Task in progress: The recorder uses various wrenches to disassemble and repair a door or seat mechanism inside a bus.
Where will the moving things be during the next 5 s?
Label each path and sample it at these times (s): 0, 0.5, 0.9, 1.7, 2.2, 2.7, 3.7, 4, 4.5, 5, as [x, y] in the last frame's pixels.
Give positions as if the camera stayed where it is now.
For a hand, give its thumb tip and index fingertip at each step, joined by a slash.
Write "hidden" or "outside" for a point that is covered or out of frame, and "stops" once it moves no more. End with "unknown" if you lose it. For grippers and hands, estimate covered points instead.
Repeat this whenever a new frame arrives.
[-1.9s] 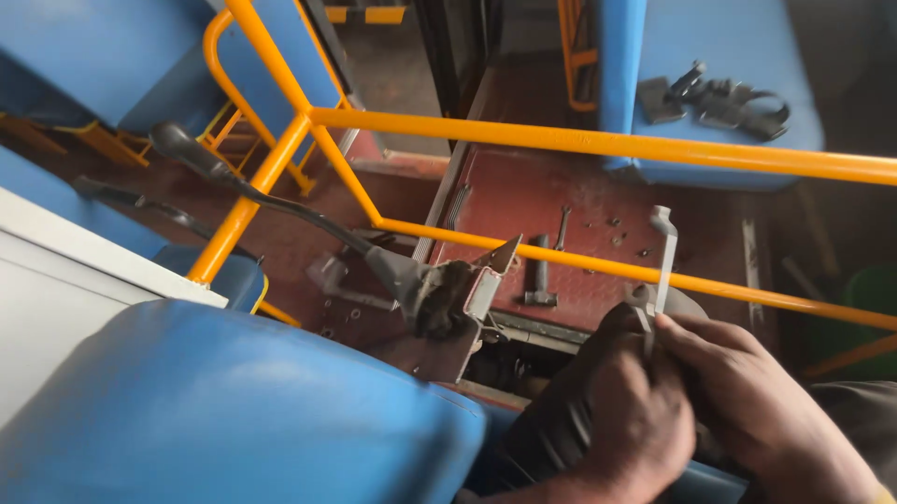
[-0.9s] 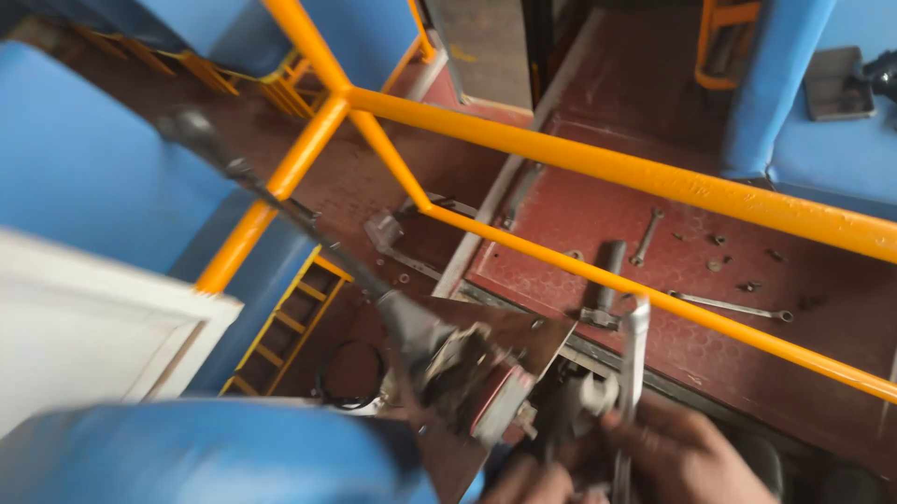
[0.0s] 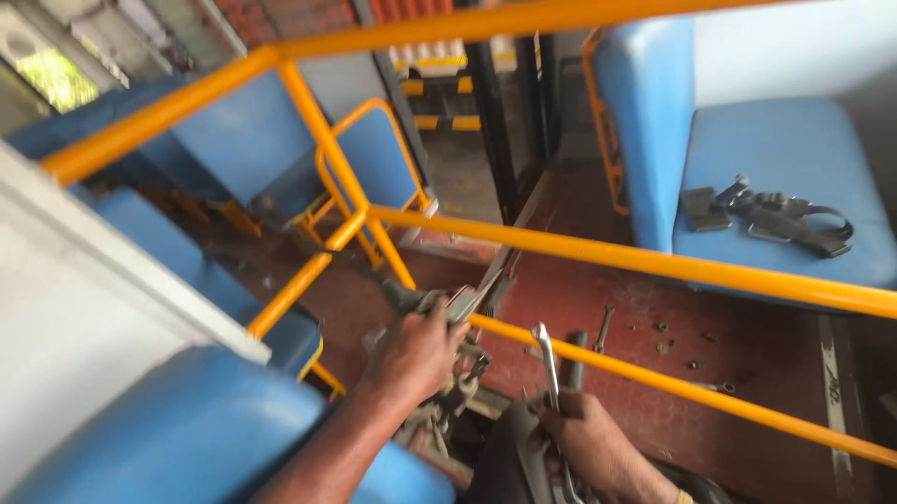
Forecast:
silver offset ring spanner: [555, 406] [473, 364] [436, 363] [479, 321] [475, 320] [438, 305] [462, 306] [470, 306] [494, 309] [487, 305]
open-ended steel wrench: [561, 455] [489, 405] [441, 393] [472, 318] [461, 318] [419, 308] [437, 318] [443, 321] [474, 293] [463, 289]
gear lever assembly with metal base plate: [437, 319] [411, 317] [398, 314] [387, 296] [387, 306] [381, 306] [392, 322] [395, 326] [389, 299] [387, 294]
left hand: [466, 324]/[443, 298] [402, 279]/[400, 273] [377, 290]/[401, 229] [376, 273]/[413, 226] [395, 275]/[416, 271] [420, 280]/[421, 276] [415, 295]/[435, 280] [403, 305]/[432, 282] [383, 251]/[435, 237] [389, 246]/[428, 216]
right hand: [538, 404]/[529, 410] [464, 369]/[459, 381] [432, 365]/[426, 361] [480, 308]/[469, 304] [471, 307]/[465, 302] [424, 295]/[419, 291] [431, 317]/[440, 313] [447, 329]/[449, 321] [468, 304]/[471, 305] [462, 298]/[460, 299]

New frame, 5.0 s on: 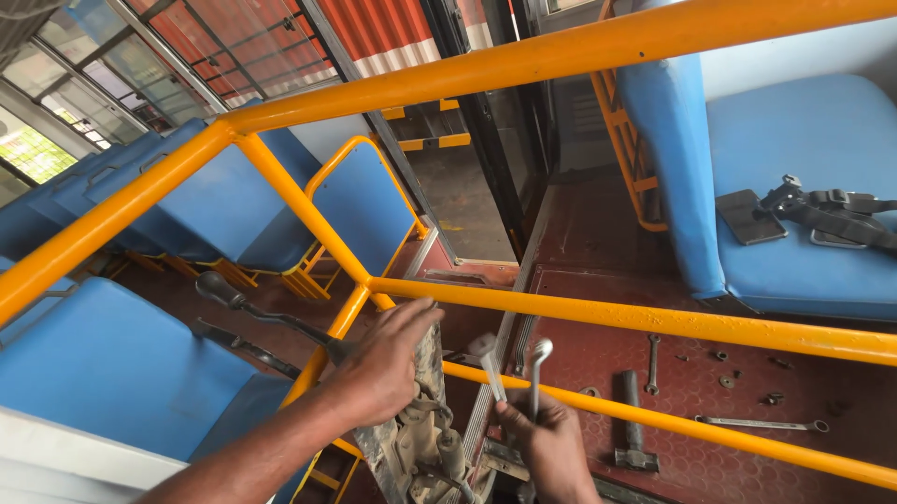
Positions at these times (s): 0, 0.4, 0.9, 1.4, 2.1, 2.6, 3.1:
silver offset ring spanner: [533, 409] [488, 405] [444, 366] [472, 359] [440, 410] [422, 438] [423, 432]
open-ended steel wrench: [499, 392] [455, 396] [438, 379] [444, 369] [448, 377] [445, 374] [453, 361]
gear lever assembly with metal base plate: [406, 426] [415, 406] [409, 414] [400, 424] [402, 419] [392, 415] [387, 418]
left hand: [399, 364]/[440, 312] [404, 367]/[434, 306] [405, 367]/[440, 331] [410, 390]/[432, 379] [447, 391]/[430, 381] [460, 398]/[413, 378] [448, 384]/[426, 375]
right hand: [500, 405]/[498, 405] [478, 414]/[484, 416] [459, 384]/[457, 380] [463, 373]/[465, 369] unknown

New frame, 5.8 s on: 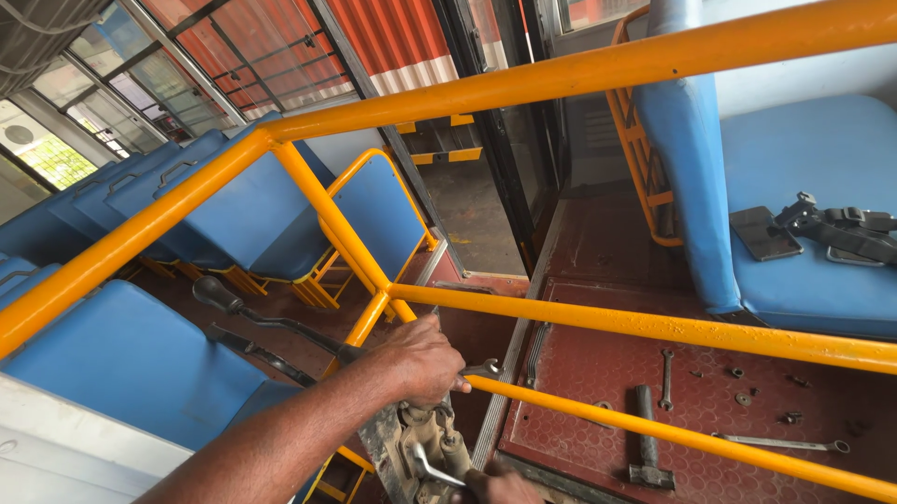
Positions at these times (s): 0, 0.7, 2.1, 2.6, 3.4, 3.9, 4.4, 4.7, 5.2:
silver offset ring spanner: [460, 483] [430, 452] hidden hidden [452, 469] [419, 457] [429, 485] [420, 476] [422, 455]
open-ended steel wrench: [464, 371] [467, 370] [465, 375] [454, 378] [451, 379] [444, 376] [433, 366] stops
gear lever assembly with metal base plate: [409, 427] [406, 425] [409, 424] [398, 439] [395, 452] [386, 446] [393, 444] [396, 443] [395, 435]
left hand: [467, 396]/[440, 392] [470, 395]/[440, 390] [454, 394]/[432, 389] [447, 391]/[431, 388] [456, 399]/[445, 393] [448, 400]/[434, 384] [441, 393]/[426, 381] [432, 384]/[431, 376] [433, 385]/[424, 376]
right hand: [456, 489]/[464, 485] [426, 454]/[435, 466] unknown

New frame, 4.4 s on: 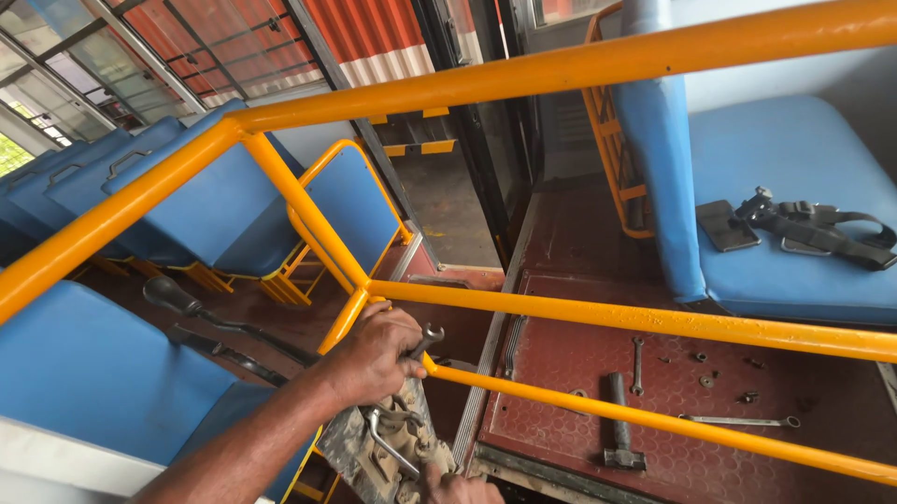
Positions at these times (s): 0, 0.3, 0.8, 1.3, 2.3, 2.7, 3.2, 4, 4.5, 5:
silver offset ring spanner: [412, 469] [402, 462] [406, 438] [409, 453] [413, 443] [392, 453] [379, 450] [386, 434] [389, 453] [387, 445]
left hand: [425, 376]/[410, 365] [416, 368]/[414, 360] [417, 368]/[407, 360] [414, 367]/[402, 363] [434, 387]/[421, 370] [434, 384]/[415, 377] [424, 370]/[414, 367] [416, 360]/[419, 365] [433, 375]/[418, 365] [436, 376]/[418, 370]
right hand: [430, 476]/[444, 480] [416, 481]/[416, 460] [411, 458]/[415, 449] [434, 464]/[433, 445] [432, 465]/[428, 437] [401, 462]/[403, 442] [386, 465]/[395, 449] [407, 440]/[417, 471] [401, 472]/[405, 452] [404, 457]/[405, 440]

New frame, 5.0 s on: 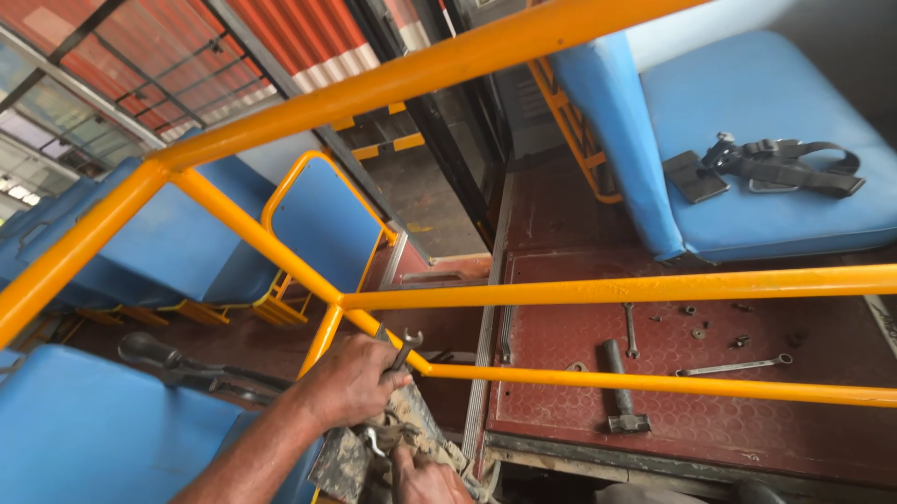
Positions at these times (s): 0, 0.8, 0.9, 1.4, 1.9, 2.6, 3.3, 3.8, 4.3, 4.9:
silver offset ring spanner: [385, 456] [390, 455] [393, 454] [397, 459] [395, 454] [408, 455] [404, 442] [409, 457] [397, 452] [396, 455]
open-ended steel wrench: [398, 361] [420, 392] [422, 392] [428, 393] [427, 392] [429, 390] [431, 390] [428, 391] [430, 387] [430, 381]
left hand: [413, 384]/[395, 381] [421, 405]/[399, 399] [422, 404]/[401, 399] [426, 411]/[410, 400] [425, 414]/[414, 400] [427, 410]/[411, 398] [425, 412]/[417, 397] [427, 413]/[413, 399] [424, 409]/[414, 396] [426, 405]/[419, 390]
right hand: [404, 466]/[404, 448] [402, 468]/[403, 441] [407, 469]/[403, 440] [420, 471]/[422, 458] [408, 464]/[410, 453] [430, 459]/[427, 447] [417, 467]/[415, 444] [431, 466]/[427, 448] [419, 471]/[398, 435] [414, 477]/[410, 459]

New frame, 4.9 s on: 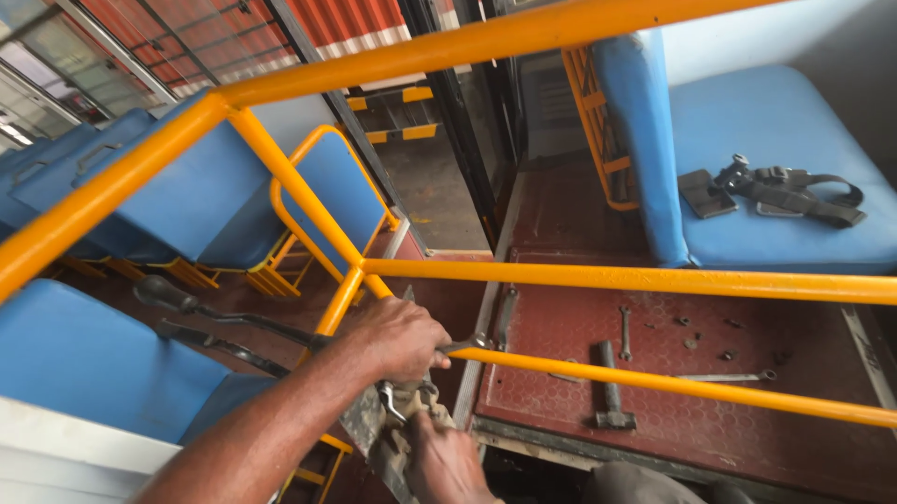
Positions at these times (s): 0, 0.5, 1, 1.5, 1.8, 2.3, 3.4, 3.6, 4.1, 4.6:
silver offset ring spanner: [402, 419] [395, 402] [404, 413] [412, 419] [408, 417] [479, 381] [398, 422] [397, 422] [450, 433] [429, 371]
open-ended steel wrench: [448, 349] [444, 345] [448, 352] [450, 341] [449, 341] [445, 339] [448, 349] [445, 349] [438, 327] [416, 296]
left hand: [445, 369]/[437, 356] [439, 366]/[429, 360] [444, 370]/[434, 361] [440, 366]/[427, 355] [442, 363]/[429, 353] [441, 360]/[424, 353] [441, 368]/[421, 359] [438, 366]/[419, 358] [439, 341]/[427, 342] [428, 307]/[419, 311]
right hand: [418, 441]/[415, 425] [412, 431]/[412, 418] [428, 437]/[439, 438] [434, 442]/[431, 425] [430, 439]/[430, 425] [493, 393]/[484, 384] [409, 447]/[408, 414] [419, 448]/[408, 411] [462, 443]/[452, 431] [436, 379]/[429, 379]

